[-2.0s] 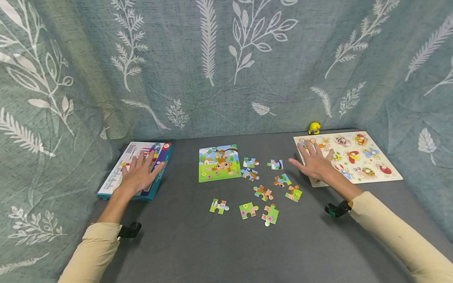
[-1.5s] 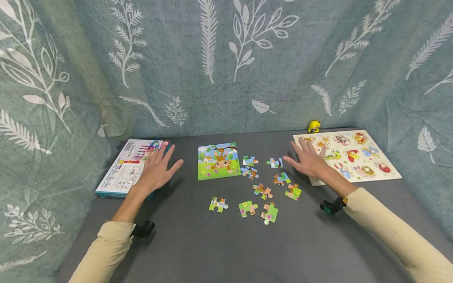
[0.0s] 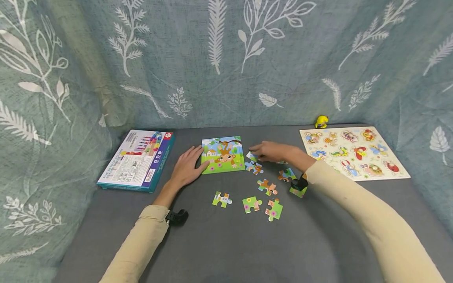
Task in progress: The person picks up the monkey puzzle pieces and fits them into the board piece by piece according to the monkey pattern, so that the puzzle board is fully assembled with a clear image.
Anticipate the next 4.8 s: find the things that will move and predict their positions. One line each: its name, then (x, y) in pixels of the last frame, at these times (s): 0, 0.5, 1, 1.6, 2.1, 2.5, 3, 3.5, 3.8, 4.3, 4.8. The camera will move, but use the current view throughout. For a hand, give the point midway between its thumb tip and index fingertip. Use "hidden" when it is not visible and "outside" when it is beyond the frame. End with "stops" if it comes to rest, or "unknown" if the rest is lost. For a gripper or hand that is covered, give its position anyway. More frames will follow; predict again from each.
light blue corner puzzle piece with leaves: (252, 156) (248, 155) (251, 151) (217, 145) (209, 144) stops
right hand: (245, 158) (240, 157) (241, 151) (209, 147) (202, 148) (203, 150) (203, 150) (244, 154) (278, 162) (277, 166) (273, 170)

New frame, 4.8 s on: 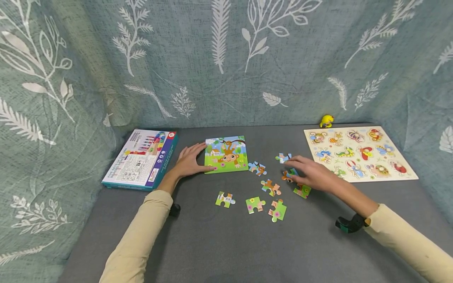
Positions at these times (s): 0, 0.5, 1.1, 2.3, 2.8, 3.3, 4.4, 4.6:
blue puzzle piece with branch and monkey tail: (257, 168) (257, 168) (257, 168) (257, 168) (257, 168) (255, 167) (226, 146) (224, 145)
right hand: (277, 170) (278, 167) (273, 164) (275, 169) (263, 167) (245, 171) (219, 147) (216, 150)

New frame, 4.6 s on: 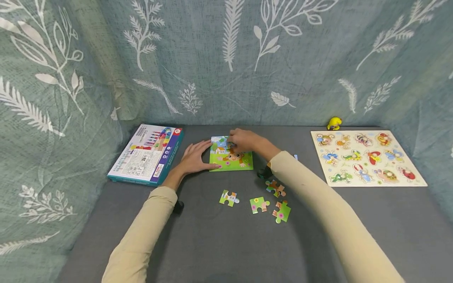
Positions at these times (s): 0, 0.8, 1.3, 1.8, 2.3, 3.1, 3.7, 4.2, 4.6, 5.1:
blue corner puzzle piece with dark branch: (294, 157) (294, 157) (294, 157) (294, 157) (294, 157) (294, 157) (291, 160) (283, 161) (279, 160) (279, 160)
right hand: (222, 148) (221, 145) (222, 147) (273, 174) (294, 173) (282, 165) (277, 161) (269, 164) stops

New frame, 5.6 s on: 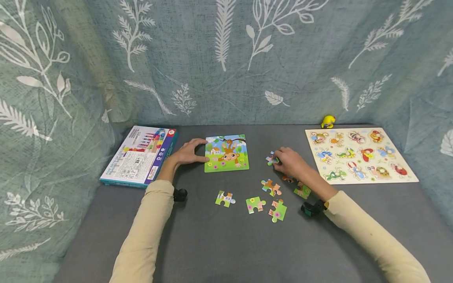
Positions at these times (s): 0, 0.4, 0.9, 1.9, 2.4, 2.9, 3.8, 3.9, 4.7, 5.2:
blue corner puzzle piece with dark branch: (273, 159) (273, 159) (272, 159) (265, 156) (241, 143) (237, 142) stops
right hand: (263, 162) (262, 162) (263, 162) (256, 156) (231, 144) (227, 143) (227, 144) (227, 145) (227, 151) (227, 151)

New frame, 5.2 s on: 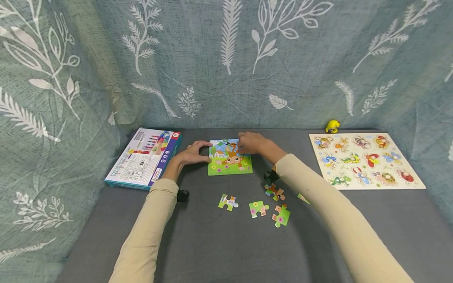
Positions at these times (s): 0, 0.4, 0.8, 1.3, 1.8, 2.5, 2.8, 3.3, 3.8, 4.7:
right hand: (231, 154) (230, 154) (227, 152) (218, 201) (220, 207) (220, 204) (221, 199) (220, 203) stops

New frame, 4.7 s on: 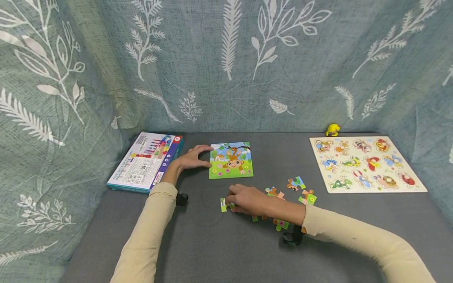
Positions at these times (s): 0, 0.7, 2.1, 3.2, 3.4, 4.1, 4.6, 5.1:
green puzzle piece with white house: (228, 204) (228, 204) (228, 204) (221, 162) (219, 158) stops
right hand: (220, 206) (220, 207) (220, 207) (215, 165) (211, 162) (212, 161) (216, 163) (215, 163)

